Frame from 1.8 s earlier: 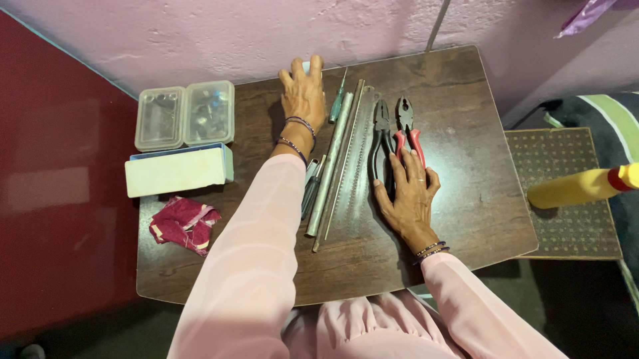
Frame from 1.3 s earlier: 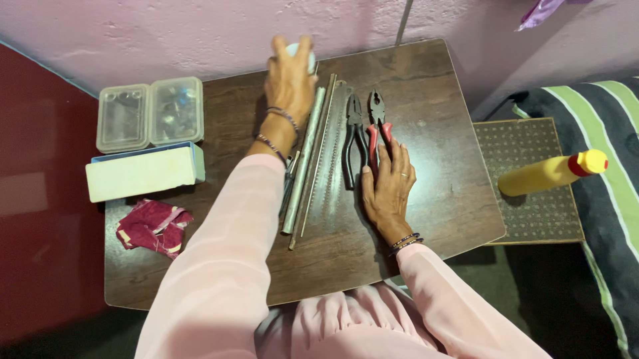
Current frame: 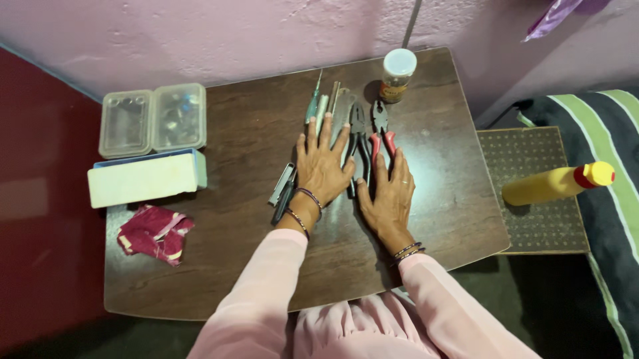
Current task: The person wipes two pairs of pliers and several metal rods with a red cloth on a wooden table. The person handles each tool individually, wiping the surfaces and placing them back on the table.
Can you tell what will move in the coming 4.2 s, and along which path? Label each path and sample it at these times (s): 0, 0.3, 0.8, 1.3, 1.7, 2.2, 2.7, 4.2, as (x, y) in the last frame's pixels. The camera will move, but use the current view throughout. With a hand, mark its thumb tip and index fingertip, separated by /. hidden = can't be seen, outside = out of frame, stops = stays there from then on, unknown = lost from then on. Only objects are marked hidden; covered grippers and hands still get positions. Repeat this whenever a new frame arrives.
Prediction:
red-handled pliers: (381, 133) (380, 137) (372, 138) (330, 141) (292, 148) (276, 153) (274, 155) (268, 153)
black-handled pliers: (358, 141) (357, 146) (348, 147) (308, 154) (272, 163) (256, 169) (249, 166) (249, 166)
thick silver metal pipe: (318, 135) (315, 138) (309, 140) (270, 147) (232, 156) (215, 162) (217, 162) (212, 209)
thin metal rods: (330, 118) (329, 125) (320, 125) (279, 162) (243, 180) (230, 191) (231, 188) (222, 204)
serrated saw blade: (343, 115) (339, 124) (331, 130) (291, 166) (260, 183) (243, 189) (243, 181) (230, 183)
green tester screwdriver: (313, 103) (314, 108) (307, 107) (266, 118) (226, 131) hidden hidden (206, 146)
black-handled screwdriver: (284, 199) (284, 195) hidden hidden hidden hidden hidden (205, 243)
small flat metal cutter: (282, 183) (279, 189) (274, 196) (244, 203) (211, 219) (201, 228) stops
left hand: (351, 159)/(345, 124) (346, 159)/(343, 130) (335, 161)/(334, 131) (295, 168)/(289, 140) (260, 179)/(251, 152) (238, 187)/(234, 159) (234, 186)/(234, 161) (392, 88)/(415, 56)
right hand: (360, 182)/(382, 151) (359, 185)/(378, 152) (352, 190)/(371, 154) (315, 194)/(329, 158) (282, 204)/(292, 167) (269, 211)/(277, 173) (284, 209)/(287, 174) (381, 157)/(380, 143)

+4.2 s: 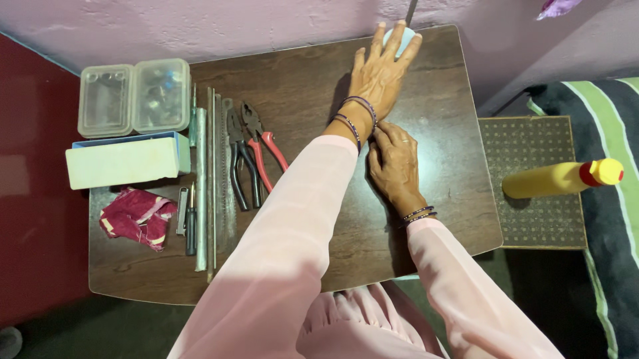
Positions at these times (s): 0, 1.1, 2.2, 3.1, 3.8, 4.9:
small jar with white lid: (399, 48) (371, 136) (173, 196) (141, 206) stops
red-handled pliers: (260, 138) (260, 138) (260, 138) (260, 138) (258, 134) (287, 174)
red cloth: (138, 216) (138, 216) (125, 205) (79, 201) (173, 172) (241, 174)
left hand: (392, 69)/(418, 34) (369, 143)/(372, 103) (134, 212)/(128, 190) (59, 214)/(55, 206) (169, 185)/(170, 181) (244, 195)/(248, 177)
right hand: (373, 144)/(374, 128) (356, 148)/(379, 119) (149, 223)/(155, 182) (136, 234)/(130, 193) (262, 182)/(265, 158) (294, 224)/(308, 191)

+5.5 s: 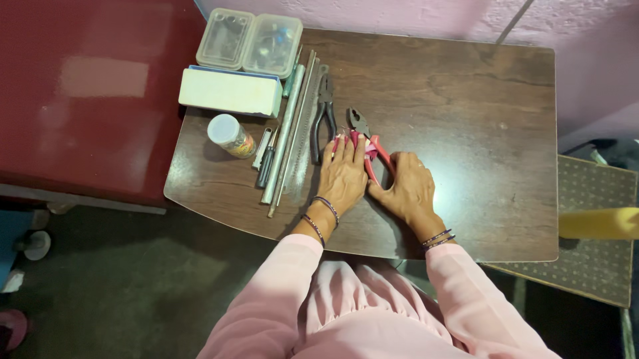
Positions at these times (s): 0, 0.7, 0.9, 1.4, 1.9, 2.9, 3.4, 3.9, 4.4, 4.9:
red-handled pliers: (366, 141) (370, 143) (370, 141) (374, 140) (389, 151) (396, 162) (396, 166) (397, 167) (399, 166) (404, 169)
red cloth: (357, 145) (364, 148) (365, 149) (372, 156) (376, 156) (392, 130) (388, 125) (390, 126) (393, 113) (409, 131)
left hand: (362, 168)/(358, 136) (358, 159)/(359, 138) (359, 163)/(361, 141) (368, 148)/(361, 133) (387, 152)/(388, 151) (392, 131)/(391, 104) (395, 127)/(385, 128) (392, 133)/(384, 132) (394, 126)/(383, 111) (410, 140)/(397, 130)
right hand: (370, 181)/(393, 161) (377, 184)/(398, 162) (378, 181)/(401, 164) (378, 178)/(404, 173) (386, 192)/(386, 184) (403, 206)/(408, 192) (407, 211)/(404, 194) (409, 209)/(394, 185) (410, 206)/(399, 187) (409, 208)/(394, 181)

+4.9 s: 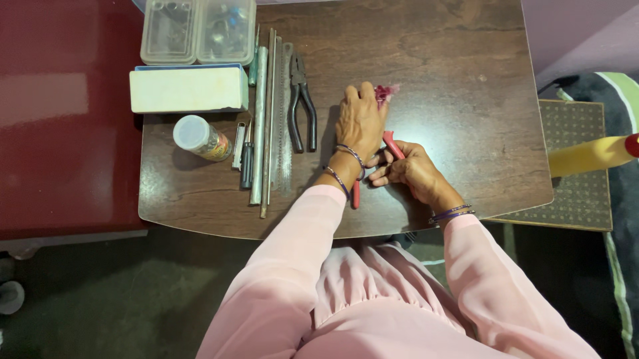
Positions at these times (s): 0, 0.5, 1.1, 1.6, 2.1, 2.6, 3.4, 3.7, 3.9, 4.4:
red-handled pliers: (384, 137) (373, 136) (376, 128) (376, 142) (377, 144) (372, 139) (373, 139) (372, 137) (374, 141) (375, 141)
red cloth: (382, 95) (343, 91) (332, 93) (348, 109) (350, 114) (360, 116) (361, 123) (354, 115) stops
left hand: (385, 105)/(369, 96) (344, 89)/(345, 86) (333, 91)/(332, 80) (366, 133)/(375, 113) (363, 140)/(372, 115) (358, 131)/(368, 108) (358, 144)/(370, 120) (360, 133)/(366, 109) (362, 142)/(372, 120) (360, 142)/(372, 118)
right hand: (396, 175)/(376, 151) (387, 173)/(388, 160) (379, 162)/(384, 134) (371, 161)/(385, 135) stops

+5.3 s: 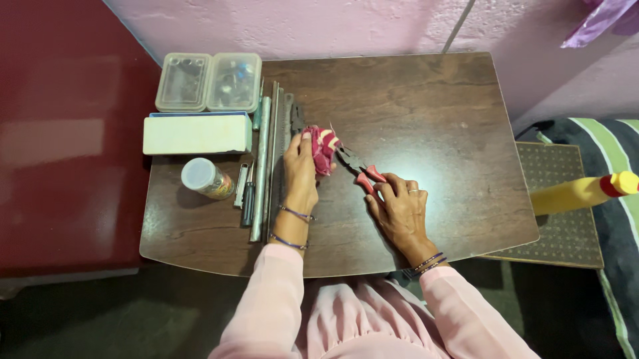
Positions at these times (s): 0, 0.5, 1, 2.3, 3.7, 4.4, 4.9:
red-handled pliers: (364, 174) (354, 174) (352, 178) (362, 163) (403, 145) (384, 157) (376, 170)
red cloth: (321, 149) (329, 167) (332, 152) (349, 181) (381, 199) (376, 161) (364, 187)
left hand: (309, 133)/(318, 132) (317, 151)/(325, 148) (347, 145)/(345, 148) (349, 152)/(357, 171) (389, 193)/(395, 182) (371, 154)/(373, 138) (361, 154)/(366, 169)
right hand: (369, 199)/(375, 186) (372, 192)/(364, 197) (363, 187)/(351, 197) (380, 176)/(374, 198) (409, 147)/(401, 152) (390, 156)/(380, 168) (383, 165)/(381, 167)

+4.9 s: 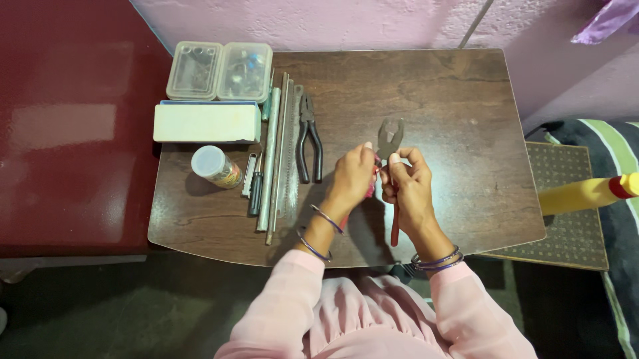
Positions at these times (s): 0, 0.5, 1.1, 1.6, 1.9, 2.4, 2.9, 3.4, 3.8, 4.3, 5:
red-handled pliers: (385, 161) (386, 159) (402, 140) (410, 144) (398, 156) (367, 165) (379, 166) stops
red cloth: (372, 177) (371, 175) (366, 184) (380, 195) (362, 188) (359, 134) (342, 141) (359, 165) (348, 161) (365, 151) (359, 152)
left hand: (370, 144)/(374, 159) (371, 146)/(374, 165) (373, 151)/(376, 177) (401, 187)/(407, 171) (376, 178)/(382, 176) (340, 124)/(360, 135) (334, 124)/(336, 131) (352, 169)/(357, 156) (351, 176)/(354, 161) (371, 168)/(380, 150) (366, 160)/(373, 148)
right hand: (392, 156)/(391, 157) (396, 153)/(394, 158) (415, 140)/(408, 131) (389, 156)/(402, 142) (387, 168)/(386, 157) (366, 196)/(377, 143) (384, 194)/(393, 154) (367, 183)/(382, 153) (368, 182)/(383, 154) (379, 196)/(396, 168) (379, 195)/(396, 168)

